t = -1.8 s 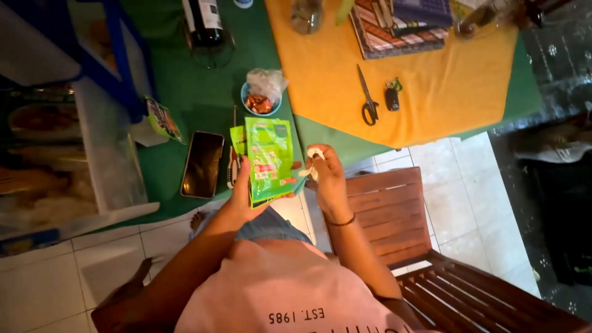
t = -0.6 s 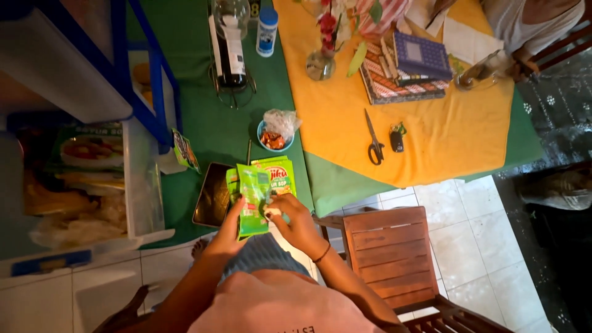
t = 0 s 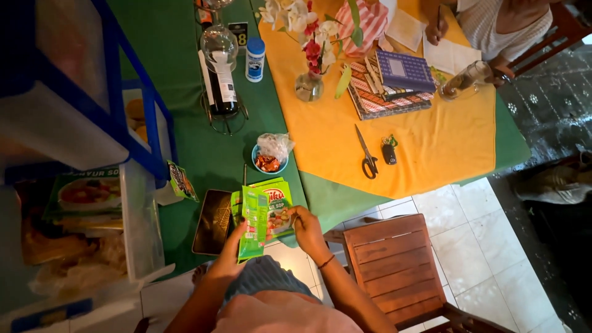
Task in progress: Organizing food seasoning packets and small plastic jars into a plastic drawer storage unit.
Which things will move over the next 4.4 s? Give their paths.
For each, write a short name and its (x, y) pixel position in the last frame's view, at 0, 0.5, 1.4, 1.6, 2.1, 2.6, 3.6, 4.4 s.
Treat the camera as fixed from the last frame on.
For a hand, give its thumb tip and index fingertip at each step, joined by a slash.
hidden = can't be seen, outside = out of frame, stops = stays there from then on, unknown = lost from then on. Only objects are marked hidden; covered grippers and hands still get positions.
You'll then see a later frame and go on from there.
crumpled white tissue: (292, 218) (290, 225) (286, 239) (290, 240) (278, 239) (263, 249) (277, 232) (269, 242)
bunch of green seasoning packets: (252, 222) (265, 222) (263, 220) (265, 222) (271, 224) (259, 222) (270, 229) (252, 223)
left hand: (245, 223)/(264, 221) (263, 223)/(272, 220) (270, 230)/(272, 220) (265, 224)/(275, 222) (267, 235)/(276, 230) (252, 234)/(262, 234) (266, 239)/(276, 232) (252, 238)/(261, 232)
right hand: (298, 220)/(290, 214) (285, 223)/(298, 210) (273, 242)/(276, 230) (276, 246)/(274, 226) (285, 238)/(278, 228) (271, 251)/(262, 237) (283, 236)/(280, 228) (267, 242)/(264, 234)

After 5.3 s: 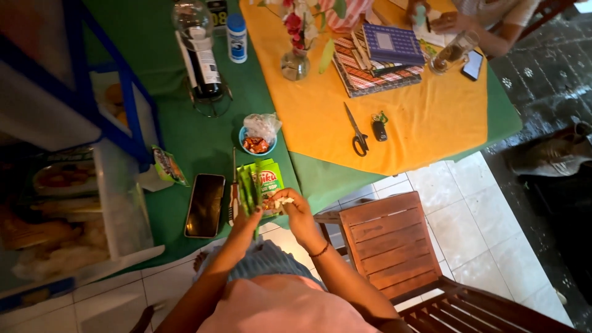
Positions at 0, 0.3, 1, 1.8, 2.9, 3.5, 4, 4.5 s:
crumpled white tissue: (283, 202) (282, 197) (309, 172) (302, 182) (264, 198) (294, 194) hidden hidden
bunch of green seasoning packets: (247, 194) (243, 196) (219, 187) (225, 193) (233, 197) (224, 193) (233, 198) (248, 206)
green Sajiku Sayur Sop packet: (268, 187) (260, 188) (275, 164) (272, 173) (272, 177) (266, 184) (270, 182) hidden
left hand: (259, 209)/(259, 196) (259, 203)/(250, 190) (216, 196)/(234, 179) (206, 198)/(232, 178) (209, 209)/(238, 189) (200, 204)/(232, 180) (232, 207)/(245, 198) (252, 213)/(261, 208)
right hand: (284, 206)/(277, 201) (278, 201)/(270, 196) (296, 176)/(290, 169) (292, 181)/(286, 176) (272, 193)/(271, 189) (286, 191)/(281, 185) (283, 200)/(278, 192) (260, 232)/(253, 203)

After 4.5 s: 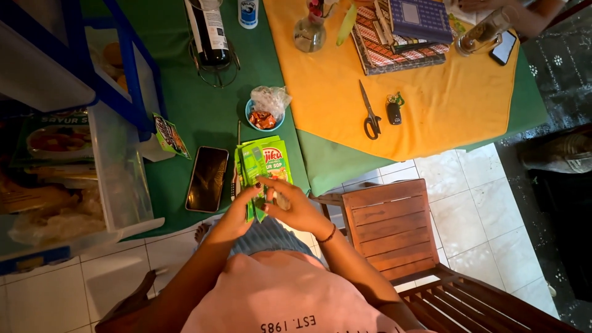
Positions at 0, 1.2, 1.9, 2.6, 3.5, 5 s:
crumpled white tissue: hidden (268, 182) (299, 174) (319, 177) (284, 192) (286, 188)
bunch of green seasoning packets: (253, 181) (253, 188) (257, 190) (260, 188) (269, 186) (279, 195)
green Sajiku Sayur Sop packet: (273, 166) (274, 170) (278, 176) (298, 174) hidden hidden
left hand: (257, 189)/(267, 184) (253, 195)/(265, 192) (257, 194)/(267, 190) (263, 189)/(272, 187) (266, 187)/(278, 181) (267, 190)/(284, 188)
right hand: (265, 209)/(259, 180) (268, 183)/(273, 178) (296, 174)/(299, 169) (307, 177)/(308, 174) (288, 194)/(285, 177) (288, 194)/(287, 185)

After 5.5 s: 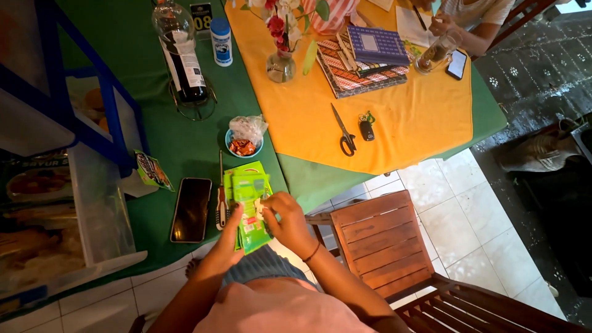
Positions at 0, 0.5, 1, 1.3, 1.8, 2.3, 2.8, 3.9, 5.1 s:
crumpled white tissue: (261, 207) (263, 220) (260, 229) (269, 218) (240, 231) (230, 192) (39, 243) (35, 203) (265, 195)
bunch of green seasoning packets: (250, 213) (247, 214) (241, 207) (248, 201) (221, 188) (196, 176) (30, 197) (48, 179) (34, 169)
left hand: (239, 207)/(257, 203) (236, 206)/(255, 201) (249, 210)/(251, 198) (249, 207)/(235, 189) (229, 193)/(206, 184) (170, 284)/(120, 227) outside (16, 236)/outside (258, 217)/(247, 200)
right hand: (263, 213)/(264, 208) (266, 221)/(260, 214) (257, 234)/(254, 219) (270, 220)/(267, 213) (236, 236)/(234, 210) (222, 192)/(214, 158) (34, 259)/(9, 190) (57, 184)/(31, 156) (261, 193)/(267, 190)

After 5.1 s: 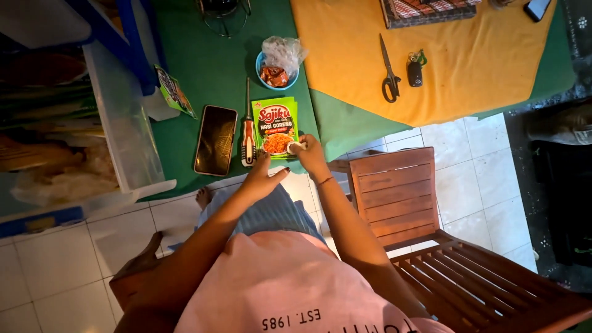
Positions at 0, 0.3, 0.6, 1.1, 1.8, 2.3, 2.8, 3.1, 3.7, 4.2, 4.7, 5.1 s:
crumpled white tissue: (295, 147) (304, 142) (302, 152) (325, 126) (278, 138) (294, 124) (291, 133) (292, 138) (292, 135) (291, 132) (261, 156) (262, 155)
green Sajiku Nasi Goreng packets: (276, 129) (286, 124) (279, 125) (284, 133) (269, 132) (284, 134) (276, 146) (267, 136) (272, 128) (260, 134) (264, 133) (258, 131)
left hand: (287, 171)/(276, 150) (287, 166)/(269, 146) (295, 150)/(270, 126) (249, 120)/(301, 120) (241, 127)/(276, 120) (263, 131)/(289, 126) (264, 137)/(283, 130) (254, 143)/(268, 136) (253, 139)/(231, 122) (257, 141)/(267, 133) (252, 138)/(274, 136) (249, 139)/(265, 134)
right hand: (291, 145)/(297, 142) (298, 141)/(296, 137) (302, 151)/(301, 140) (329, 134)/(325, 116) (281, 156)/(272, 150) (293, 140)/(288, 131) (289, 143)/(286, 137) (298, 140)/(295, 134) (290, 144)/(286, 138) (298, 142)/(296, 119) (267, 160)/(262, 144) (271, 155)/(264, 143)

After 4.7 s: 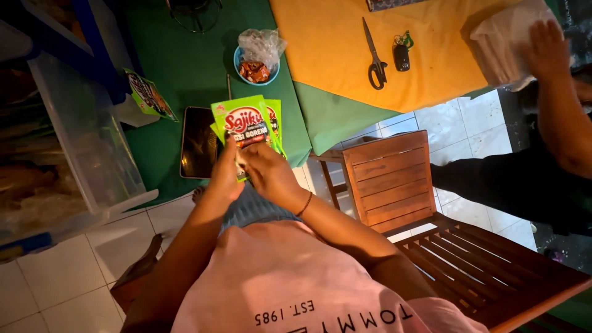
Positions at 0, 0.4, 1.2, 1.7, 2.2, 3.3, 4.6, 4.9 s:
crumpled white tissue: (241, 159) (243, 158) (287, 143) (278, 141) (302, 139) (253, 132) (301, 121) (280, 135)
green Sajiku Nasi Goreng packets: (245, 134) (239, 133) (202, 142) (201, 144) (218, 145) (240, 149) (227, 143) (244, 144)
green Sajiku Nasi Goreng packet: (271, 126) (271, 126) (271, 126) (252, 128) (246, 128) (261, 145) (224, 147) (209, 139)
left hand: (233, 140)/(257, 135) (231, 141)/(248, 134) (187, 145)/(202, 135) (193, 149)/(204, 137) (212, 146)/(224, 135) (260, 176)/(264, 157) (237, 153)/(243, 140) (241, 153)/(246, 140)
right hand: (249, 163)/(241, 147) (252, 157)/(243, 146) (284, 138)/(287, 134) (273, 142)/(283, 128) (290, 138)/(286, 129) (256, 153)/(254, 147) (311, 127)/(313, 120) (282, 142)/(286, 141)

